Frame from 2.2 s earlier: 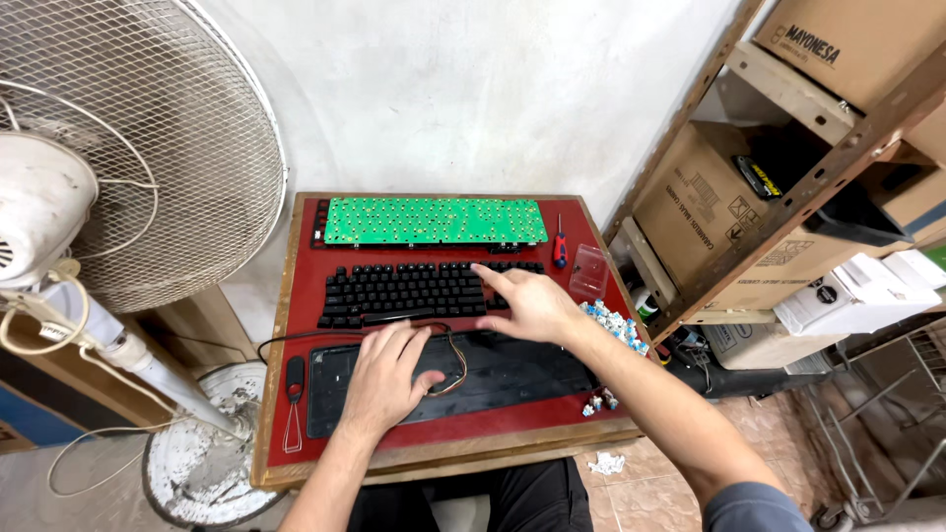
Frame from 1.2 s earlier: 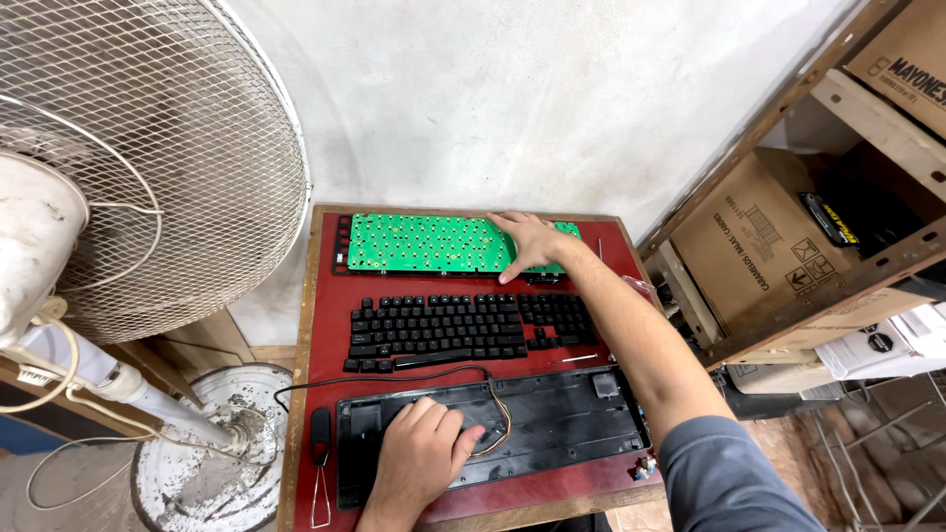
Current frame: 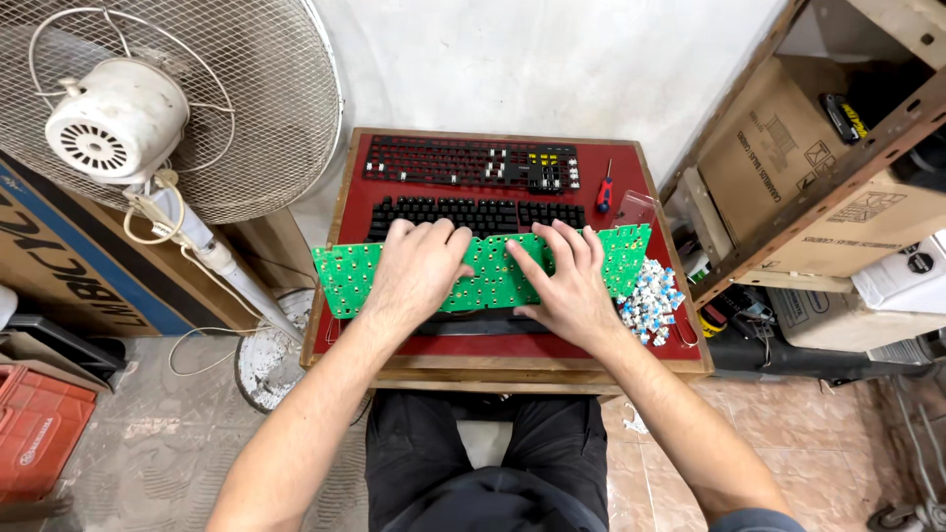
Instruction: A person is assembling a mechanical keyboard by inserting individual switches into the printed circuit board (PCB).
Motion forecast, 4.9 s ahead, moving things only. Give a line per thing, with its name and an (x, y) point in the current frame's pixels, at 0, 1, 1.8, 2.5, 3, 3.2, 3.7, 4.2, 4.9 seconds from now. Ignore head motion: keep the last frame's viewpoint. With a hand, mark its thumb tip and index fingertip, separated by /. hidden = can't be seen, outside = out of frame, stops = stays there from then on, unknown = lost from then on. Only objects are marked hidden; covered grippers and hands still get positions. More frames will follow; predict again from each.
green keyboard circuit board: (483, 272) (495, 325) (466, 304) stops
keyboard cable's wire connector: (481, 292) (484, 293) (508, 302) (512, 310) stops
left hand: (466, 273)/(466, 232) (440, 311)/(449, 308) (511, 317)/(515, 306) (513, 326)/(510, 324) (511, 324)/(508, 324) (512, 323)/(508, 324) (510, 323)/(509, 323) (510, 322)/(507, 322) (507, 315)/(507, 313)
right hand: (522, 312)/(509, 244) (558, 311)/(542, 311) (508, 336)/(517, 302) (527, 323)/(525, 305) (525, 321)/(523, 312) (524, 319)/(521, 317) (525, 321)/(523, 317) (524, 319)/(526, 316) (521, 321)/(520, 311)

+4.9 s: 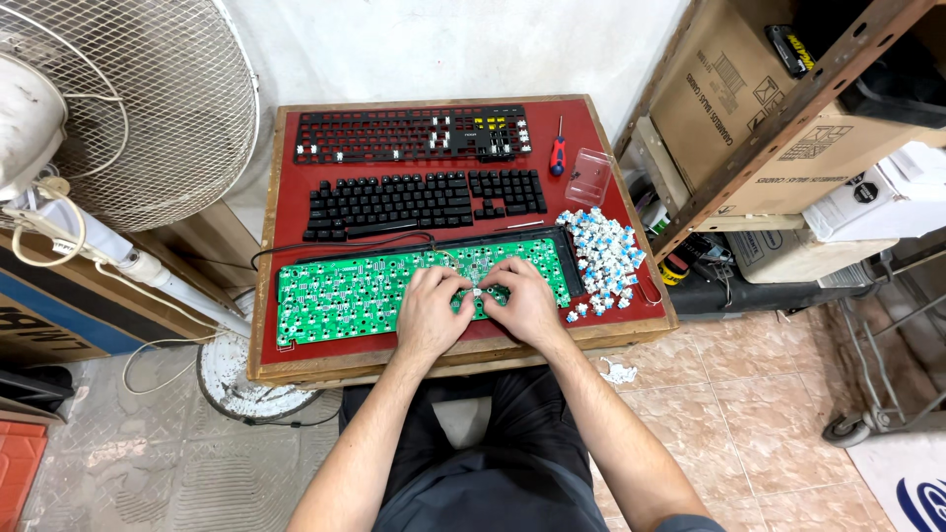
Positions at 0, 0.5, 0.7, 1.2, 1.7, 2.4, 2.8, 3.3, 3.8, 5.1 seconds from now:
green keyboard circuit board: (423, 293) (421, 291) (422, 292) (424, 292) (423, 296) (422, 290) (420, 288) (421, 262) (426, 278) (431, 282)
keyboard cable's wire connector: (475, 287) (475, 285) (476, 287) (477, 290) (475, 283) (471, 279) (454, 277) hidden hidden hidden
left hand: (468, 293)/(468, 291) (471, 298)/(471, 292) (470, 296)/(471, 292) (471, 298)/(472, 294) (468, 295)/(469, 293) (467, 301)/(466, 284) (410, 338)/(406, 296) (408, 289)/(394, 225) (414, 332)/(410, 260) (425, 336)/(412, 271)
right hand: (484, 297)/(481, 288) (484, 299)/(482, 289) (483, 298)/(482, 292) (485, 298)/(483, 295) (484, 294)/(485, 292) (483, 303)/(485, 292) (477, 322)/(471, 291) (476, 220)/(475, 216) (457, 251)/(462, 234) (453, 321)/(451, 255)

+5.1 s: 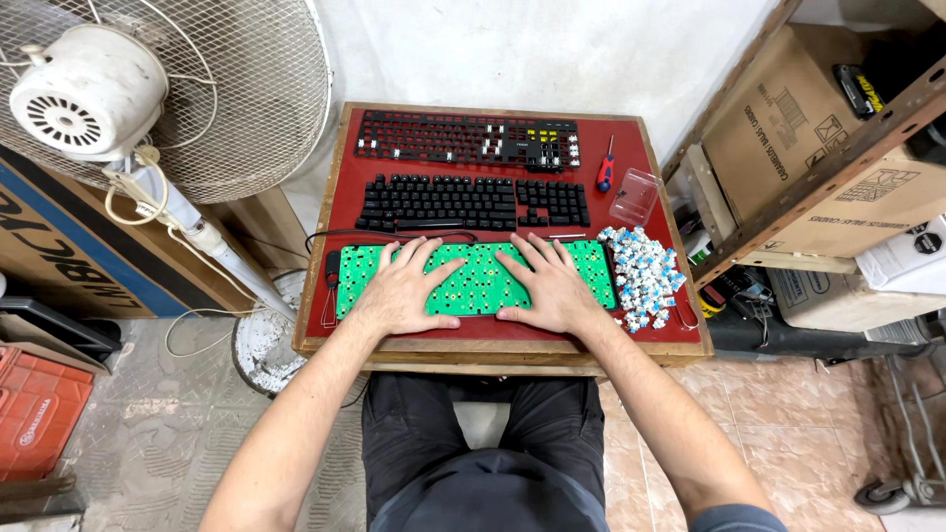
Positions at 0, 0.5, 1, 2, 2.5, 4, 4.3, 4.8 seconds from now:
left hand: (464, 330)/(458, 267) (468, 324)/(461, 263) (472, 320)/(462, 263) (473, 318)/(462, 262) (475, 317)/(464, 263) (476, 304)/(457, 266) stops
right hand: (492, 320)/(497, 257) (492, 317)/(499, 256) (494, 314)/(501, 257) (496, 316)/(508, 260) (495, 316)/(509, 259) (501, 305)/(515, 270) (508, 260)/(521, 238) (471, 168)/(483, 138)

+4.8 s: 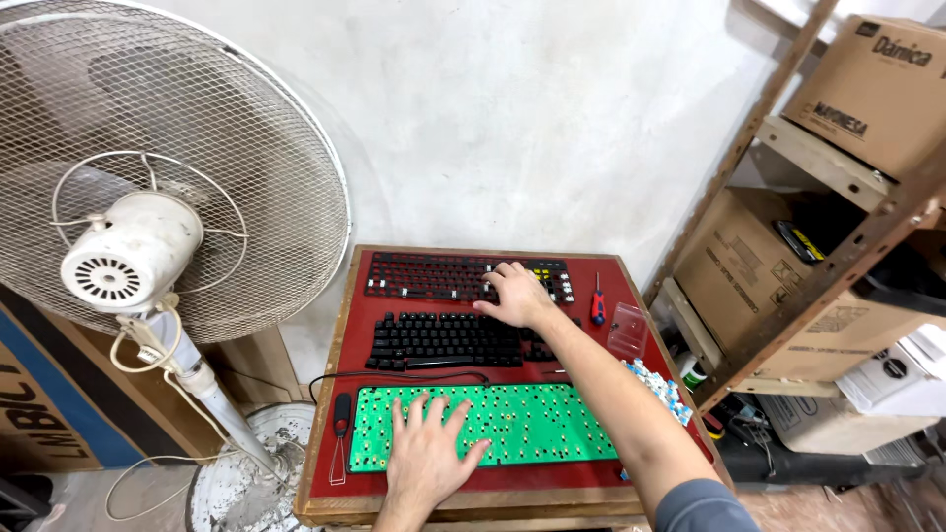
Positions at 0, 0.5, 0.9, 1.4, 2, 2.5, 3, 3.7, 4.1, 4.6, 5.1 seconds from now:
black keyboard switch plate: (469, 278) (468, 278) (465, 275) (477, 284) (506, 406) (498, 425) stops
left hand: (487, 443)/(464, 401) (488, 447)/(466, 404) (488, 445)/(465, 402) (488, 442)/(466, 401) (494, 448)/(471, 400) (482, 454)/(459, 408) (481, 452)/(457, 411) (480, 453)/(451, 411) (486, 469)/(454, 414) stops
right hand: (474, 306)/(483, 278) (467, 306)/(462, 275) (468, 304)/(458, 271) (489, 319)/(473, 279) (515, 451)/(500, 403) (499, 469)/(487, 432) (515, 447)/(523, 418) (522, 439)/(526, 417) (523, 438)/(530, 418) (522, 441)/(528, 423) (523, 442)/(526, 425)

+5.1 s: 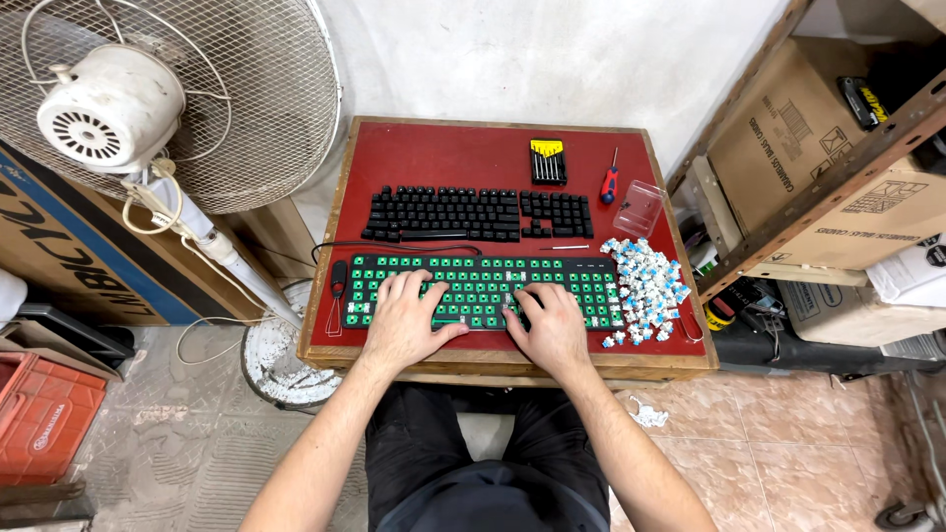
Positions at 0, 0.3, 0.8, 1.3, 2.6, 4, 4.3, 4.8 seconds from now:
left hand: (468, 329)/(445, 289) (467, 325)/(444, 284) (469, 316)/(444, 273) (493, 287)/(490, 261) (488, 311)/(484, 263) (493, 328)/(485, 261) (491, 330)/(484, 262) (488, 327)/(478, 266)
right hand: (511, 311)/(515, 296) (507, 311)/(515, 292) (496, 314)/(514, 276) (504, 312)/(519, 274) (620, 324)/(594, 280) (615, 324)/(595, 277) (559, 308)/(562, 276) (487, 322)/(500, 269)

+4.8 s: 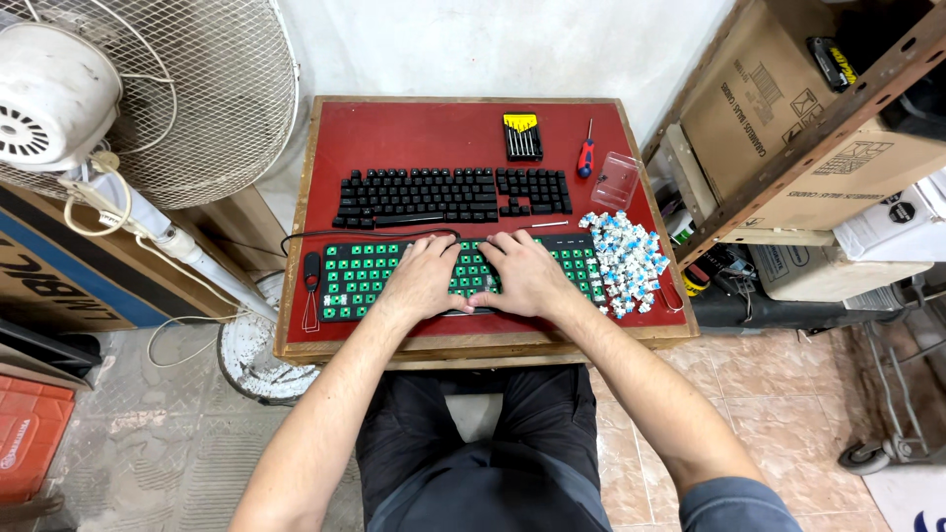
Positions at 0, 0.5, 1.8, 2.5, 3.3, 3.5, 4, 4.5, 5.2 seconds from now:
left hand: (470, 308)/(457, 245) (436, 320)/(435, 255) (343, 262)/(342, 242) (321, 310)/(339, 253) (378, 315)/(382, 256) (405, 312)/(407, 259) (463, 302)/(465, 260) (473, 307)/(472, 268) (530, 293)/(518, 260)
right hand: (469, 302)/(480, 247) (464, 308)/(468, 248) (458, 298)/(460, 250) (454, 302)/(460, 251) (453, 303)/(462, 252) (468, 305)/(467, 255) (486, 311)/(472, 261) (529, 306)/(509, 255) (600, 291)/(598, 284)

